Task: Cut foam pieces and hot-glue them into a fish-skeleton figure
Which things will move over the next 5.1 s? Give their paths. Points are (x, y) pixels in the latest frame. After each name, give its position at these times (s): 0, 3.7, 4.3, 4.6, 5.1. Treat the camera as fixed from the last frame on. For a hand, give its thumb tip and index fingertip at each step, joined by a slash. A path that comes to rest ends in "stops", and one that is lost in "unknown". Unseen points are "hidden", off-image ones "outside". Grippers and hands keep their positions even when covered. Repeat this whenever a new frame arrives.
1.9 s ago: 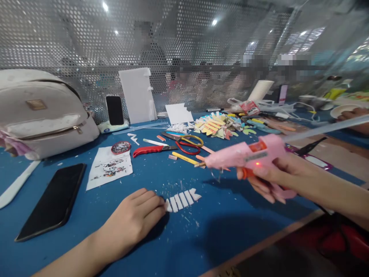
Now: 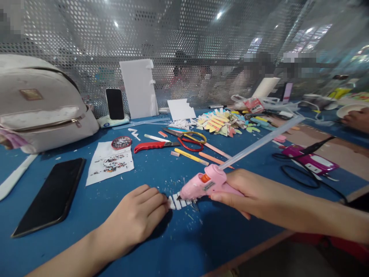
pink hot glue gun: (210, 184) (216, 189) stops

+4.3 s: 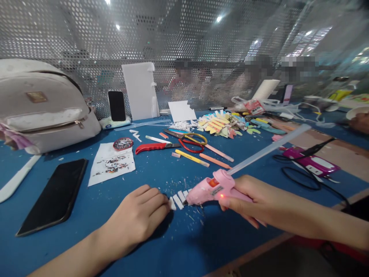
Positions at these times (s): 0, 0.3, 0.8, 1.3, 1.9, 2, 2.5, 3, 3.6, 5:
pink hot glue gun: (218, 189) (217, 189) (217, 190) (218, 190) (217, 191) (218, 191) (219, 189) (219, 185) (224, 185) (247, 187)
left hand: (167, 210)/(168, 211) (167, 210)/(168, 211) (167, 211)/(170, 210) (170, 209)/(170, 208) (172, 210)/(171, 207) (176, 218)/(175, 211) (179, 224)/(179, 212) (181, 228)/(183, 213) (174, 203)/(186, 200) (158, 196)/(186, 196)
right hand: (213, 200)/(227, 216) (212, 200)/(230, 216) (212, 198)/(231, 216) (212, 198)/(233, 216) (211, 198)/(233, 215) (212, 197)/(236, 216) (213, 199)/(229, 214) (211, 195)/(224, 209) (214, 195)/(225, 210) (231, 193)/(236, 214)

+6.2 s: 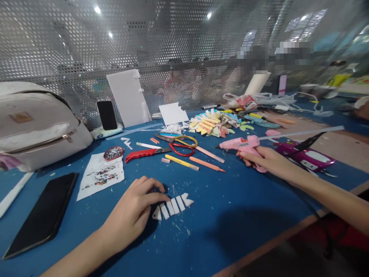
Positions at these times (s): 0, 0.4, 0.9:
left hand: (143, 204)/(171, 203) (142, 204)/(170, 202) (153, 215)/(159, 199)
right hand: (236, 152)/(244, 161) (243, 161)/(244, 159) unknown

